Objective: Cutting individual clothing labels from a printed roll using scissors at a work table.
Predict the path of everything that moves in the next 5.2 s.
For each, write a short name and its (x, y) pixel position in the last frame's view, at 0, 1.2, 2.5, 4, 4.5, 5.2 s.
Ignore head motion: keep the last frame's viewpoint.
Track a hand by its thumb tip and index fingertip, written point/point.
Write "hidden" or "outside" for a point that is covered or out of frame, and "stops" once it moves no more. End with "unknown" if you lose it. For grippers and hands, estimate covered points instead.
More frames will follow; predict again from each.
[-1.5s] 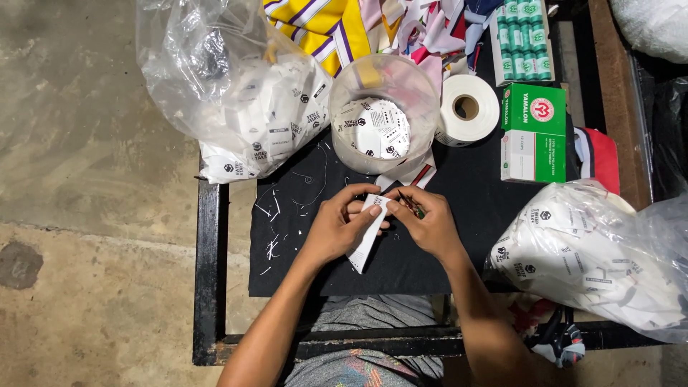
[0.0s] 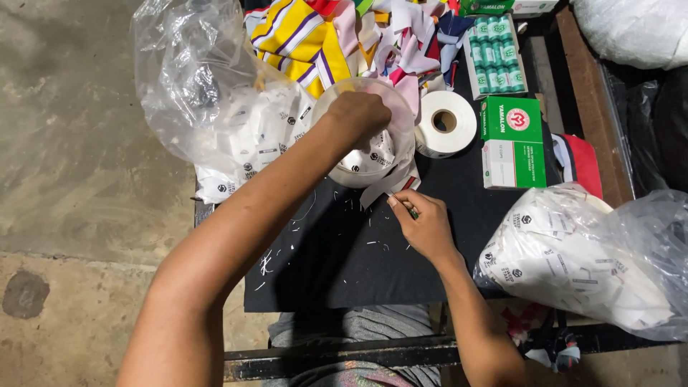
red and black thread snips: (412, 209) (437, 181) (408, 201) (398, 222) (390, 216) (385, 220)
white printed label strip: (383, 188) (383, 193) (383, 209) (365, 218) stops
white label roll: (444, 123) (444, 123) (427, 128) stops
left hand: (362, 147)/(375, 129) (375, 225)/(367, 228) (379, 268)/(364, 267) (369, 225)/(372, 203) stops
right hand: (392, 200)/(389, 206) (432, 184)/(419, 186) (390, 209)/(397, 222) (389, 229)/(385, 224) (391, 222)/(379, 212) (391, 224)/(377, 215)

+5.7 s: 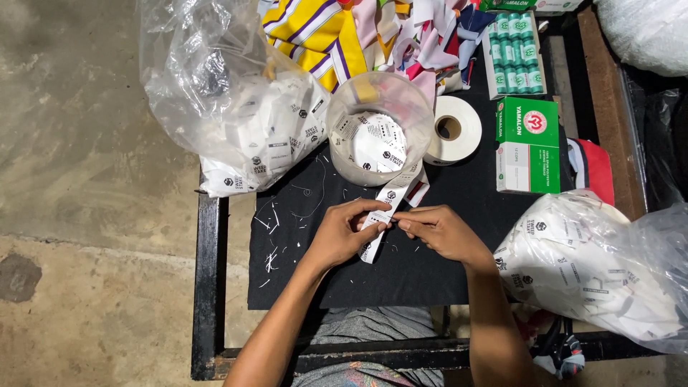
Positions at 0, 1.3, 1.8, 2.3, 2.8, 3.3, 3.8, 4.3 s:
red and black thread snips: (398, 221) (396, 223) (396, 223) (384, 229) (358, 201) (354, 198) (366, 207) (374, 214)
white printed label strip: (381, 220) (381, 221) (381, 221) (404, 199) (388, 212) (389, 212) (405, 217) (406, 212)
left hand: (383, 226)/(388, 206) (384, 229)/(390, 209) (384, 231)/(388, 211) (398, 244)/(402, 213) (376, 204)/(386, 197) (360, 205)/(363, 211) (371, 213)/(379, 201) (373, 223)/(381, 215)
right hand: (404, 223)/(390, 214) (402, 223)/(388, 214) (407, 225)/(392, 216) (400, 223)/(398, 213) (410, 207)/(419, 191) (396, 216)/(407, 204) (397, 220)/(392, 201) (398, 214)/(396, 191)

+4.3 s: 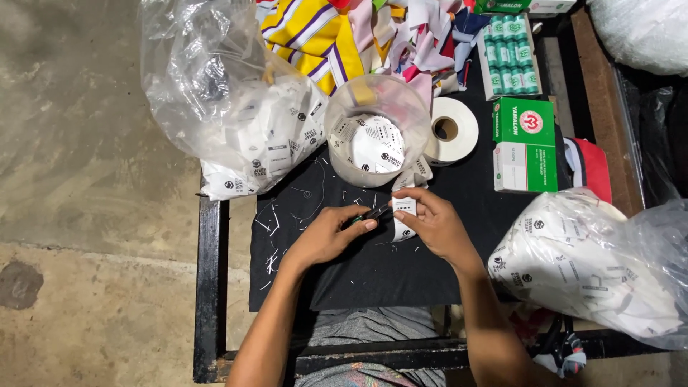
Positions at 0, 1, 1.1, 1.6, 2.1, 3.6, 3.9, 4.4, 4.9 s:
right hand: (397, 216)/(394, 192) (395, 231)/(390, 202) (395, 232)/(389, 201) (391, 234)/(383, 204) (391, 235)/(383, 204) (385, 237)/(377, 205) stops

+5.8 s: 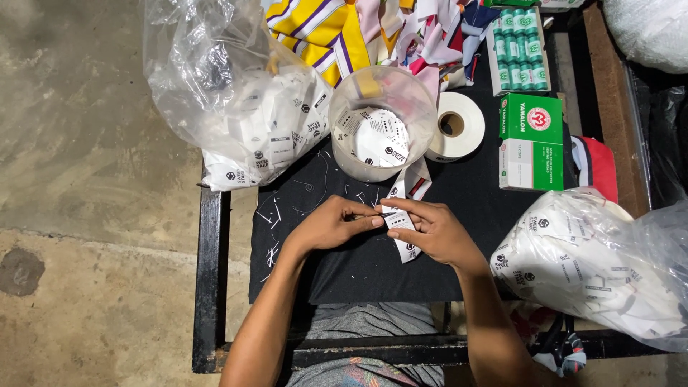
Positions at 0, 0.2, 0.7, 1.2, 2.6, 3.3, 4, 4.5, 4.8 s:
red and black thread snips: (375, 215) (375, 215) (374, 215) (373, 216) (369, 219) (368, 220) (368, 220) (361, 217) (359, 222)
white printed label strip: (399, 215) (399, 215) (398, 215) (397, 216) (395, 217) (393, 217) (394, 217) (396, 192) (391, 184)
left hand: (378, 223)/(388, 219) (378, 224)/(385, 223) (379, 224)/(388, 224) (379, 224)/(388, 223) (377, 227)/(386, 225) (378, 228)/(387, 226) (376, 230)/(385, 227) (375, 225)/(380, 225) (378, 236)/(377, 230)
right hand: (390, 234)/(383, 202) (390, 234)/(383, 203) (387, 235)/(380, 201) (385, 235)/(377, 200) (384, 240)/(375, 195) (382, 241)/(374, 197) (383, 242)/(374, 196) (385, 249)/(383, 189) (377, 251)/(381, 181)

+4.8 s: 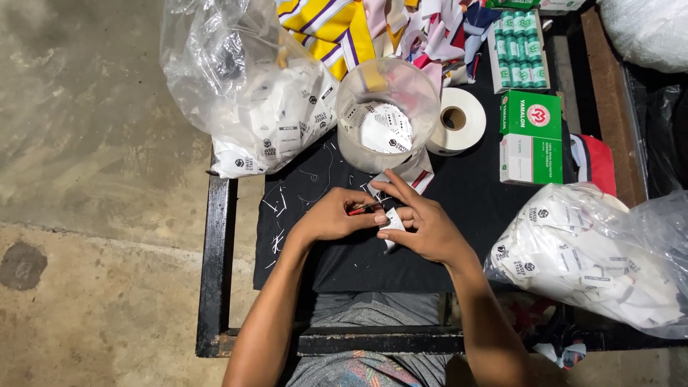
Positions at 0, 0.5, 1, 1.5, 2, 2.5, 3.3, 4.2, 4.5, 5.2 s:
red and black thread snips: (363, 209) (353, 199) (347, 190) (346, 187) (350, 189) (342, 177) (356, 190) (368, 187) (390, 210) (382, 256)
cut white printed label: (392, 228) (385, 218) (389, 211) (388, 206) (385, 210) (389, 207) (405, 101) hidden hidden hidden
white printed label strip: (391, 182) (391, 182) (391, 182) (391, 182) (391, 182) (391, 182) (389, 170) (397, 171) (404, 181) (400, 215)
left hand: (382, 222)/(381, 217) (374, 209)/(374, 206) (374, 195)/(372, 191) (370, 191)/(371, 185) (367, 196)/(367, 193) (357, 182)/(359, 186) (370, 191)/(373, 177) (366, 191)/(370, 182) (385, 215)/(384, 212) (387, 267)/(377, 266)
right hand: (380, 237)/(386, 168) (379, 225)/(382, 174) (383, 213)/(380, 183) (385, 208)/(380, 183) (379, 213)/(371, 189) (386, 208)/(379, 189) (414, 104)/(408, 79) (446, 161)/(432, 149) (441, 159)/(435, 141) (466, 163)/(483, 131)

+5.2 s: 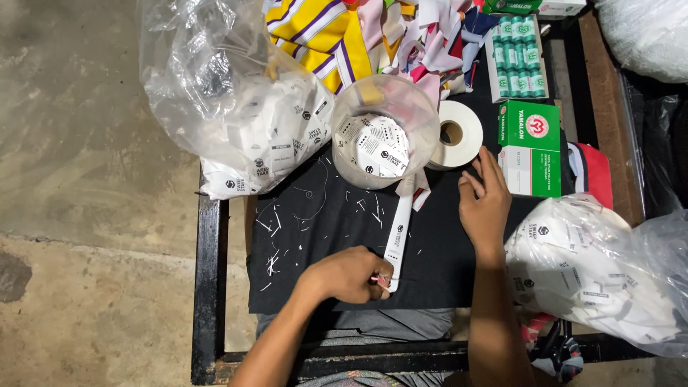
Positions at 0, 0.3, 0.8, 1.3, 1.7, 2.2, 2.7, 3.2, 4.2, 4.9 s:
red and black thread snips: (382, 279) (375, 275) (375, 254) (380, 261) (373, 238) (367, 214) (359, 221) (360, 222) (364, 226) (364, 230)
white printed label strip: (399, 233) (402, 231) (411, 223) (386, 230) (393, 216) (388, 215) (393, 217) (396, 230) (397, 223) (391, 220)
left hand: (387, 292)/(377, 291) (390, 296)/(390, 293) (376, 270)/(375, 265) (385, 277)/(382, 272) (369, 221)/(376, 220) (382, 243)/(369, 229) (378, 250)/(369, 237) (370, 221)/(369, 231) (374, 231)/(382, 230) (376, 234)/(382, 233)
right hand: (466, 181)/(483, 148) (449, 183)/(438, 173) (422, 214)/(420, 206) (395, 237)/(380, 209) (391, 222)/(385, 191) (398, 215)/(401, 189) (400, 221)/(402, 190) (389, 228)/(386, 216) (400, 233)/(390, 209) (394, 243)/(387, 216)

